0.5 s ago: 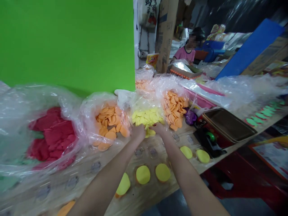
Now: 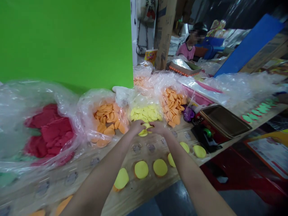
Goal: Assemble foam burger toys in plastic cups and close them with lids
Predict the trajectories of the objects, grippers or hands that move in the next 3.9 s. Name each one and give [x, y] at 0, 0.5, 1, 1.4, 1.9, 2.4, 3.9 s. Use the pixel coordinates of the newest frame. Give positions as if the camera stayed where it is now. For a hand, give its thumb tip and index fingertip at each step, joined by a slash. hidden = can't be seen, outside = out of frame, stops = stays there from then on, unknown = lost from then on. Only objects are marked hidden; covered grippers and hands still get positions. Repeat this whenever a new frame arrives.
handful of yellow foam slices: [146, 125] [145, 123] outside outside outside outside outside
yellow foam slice: [143, 133] [143, 133] [140, 136] [90, 191] [88, 190] hidden [93, 185]
left hand: [146, 127]/[144, 126] [143, 114]/[146, 114] [64, 203]/[68, 197] outside/[66, 215] outside/[77, 200] outside outside
right hand: [148, 130]/[148, 128] [144, 124]/[144, 120] [140, 136]/[144, 135] [93, 187]/[93, 181] [91, 196]/[89, 184] outside outside

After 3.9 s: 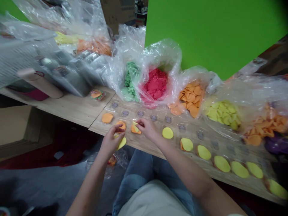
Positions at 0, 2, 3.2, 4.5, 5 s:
handful of yellow foam slices: [121, 142] [121, 124] hidden hidden [119, 125]
clear plastic bag of yellow slices: [224, 110] [224, 110] [232, 107] [229, 107] [226, 110]
left hand: [127, 132]/[124, 126] [136, 132]/[136, 121] [227, 91]/[226, 91] [217, 96]/[211, 94] [208, 110]/[203, 112]
right hand: [138, 126]/[137, 125] [208, 119]/[205, 116] [214, 106]/[216, 97] [213, 106]/[213, 100] [233, 108]/[231, 105]

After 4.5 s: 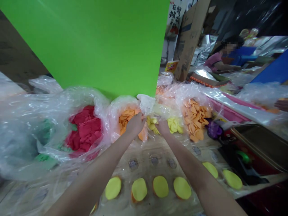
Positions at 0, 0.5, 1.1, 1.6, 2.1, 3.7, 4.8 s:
handful of yellow foam slices: hidden [170, 123] [102, 196] outside outside hidden hidden
left hand: [146, 118]/[143, 117] [130, 148]/[131, 148] [98, 178]/[110, 175] outside outside [78, 209]/[83, 185] [86, 142]/[85, 133]
right hand: [155, 124]/[153, 117] [164, 122]/[164, 119] [94, 197]/[95, 174] outside outside unknown

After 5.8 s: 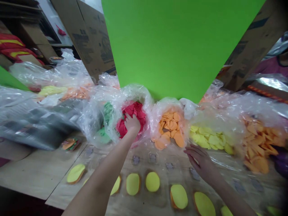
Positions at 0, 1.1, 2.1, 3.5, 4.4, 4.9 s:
handful of red foam slices: [131, 117] [122, 119] [131, 132] outside outside [223, 202]
left hand: [139, 119]/[135, 116] [119, 115]/[124, 117] [124, 127]/[132, 127] [222, 212]/[216, 193] outside/[255, 207] [223, 198]/[220, 183]
right hand: [189, 156]/[184, 152] [180, 157]/[173, 153] [136, 130]/[137, 127] outside/[235, 212] outside outside

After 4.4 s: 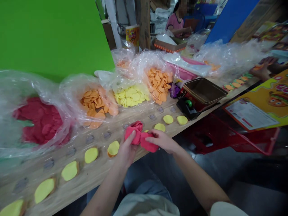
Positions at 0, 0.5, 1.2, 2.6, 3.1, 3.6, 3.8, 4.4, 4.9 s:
handful of red foam slices: [135, 134] [126, 135] [144, 138] [140, 140] [139, 140] [141, 140] [142, 140] [137, 140] [138, 140]
red foam slice: [150, 142] [164, 135] [182, 119] stops
left hand: [136, 131]/[137, 125] [122, 133]/[125, 125] [145, 137]/[145, 130] [139, 139]/[141, 131] [138, 139]/[140, 131] [134, 135]/[145, 131] [134, 136]/[145, 131] [131, 136]/[139, 130] [131, 137]/[138, 130]
right hand: [146, 139]/[145, 138] [165, 130]/[163, 128] [185, 117]/[184, 115] [184, 128]/[181, 121] [190, 124]/[187, 116] [189, 123]/[186, 118] [188, 123]/[186, 117] [187, 120]/[188, 114] [187, 119]/[186, 115]

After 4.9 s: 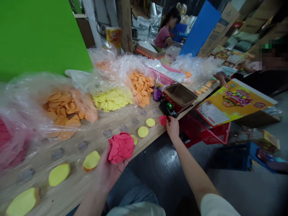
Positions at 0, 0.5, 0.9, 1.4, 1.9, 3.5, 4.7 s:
handful of red foam slices: [121, 148] [123, 148] [124, 146] [117, 151] [127, 153] hidden [116, 153]
red foam slice: hidden hidden hidden hidden [128, 146] [151, 122] [149, 122]
left hand: [112, 145]/[120, 136] [114, 146]/[120, 138] [121, 146]/[125, 139] [125, 158]/[125, 144] [129, 156]/[132, 148] unknown
right hand: [168, 121]/[168, 117] [169, 122]/[169, 116] [135, 142]/[132, 134] [123, 145]/[123, 132] [126, 149]/[124, 141] [158, 125]/[155, 119] [124, 140]/[118, 141]

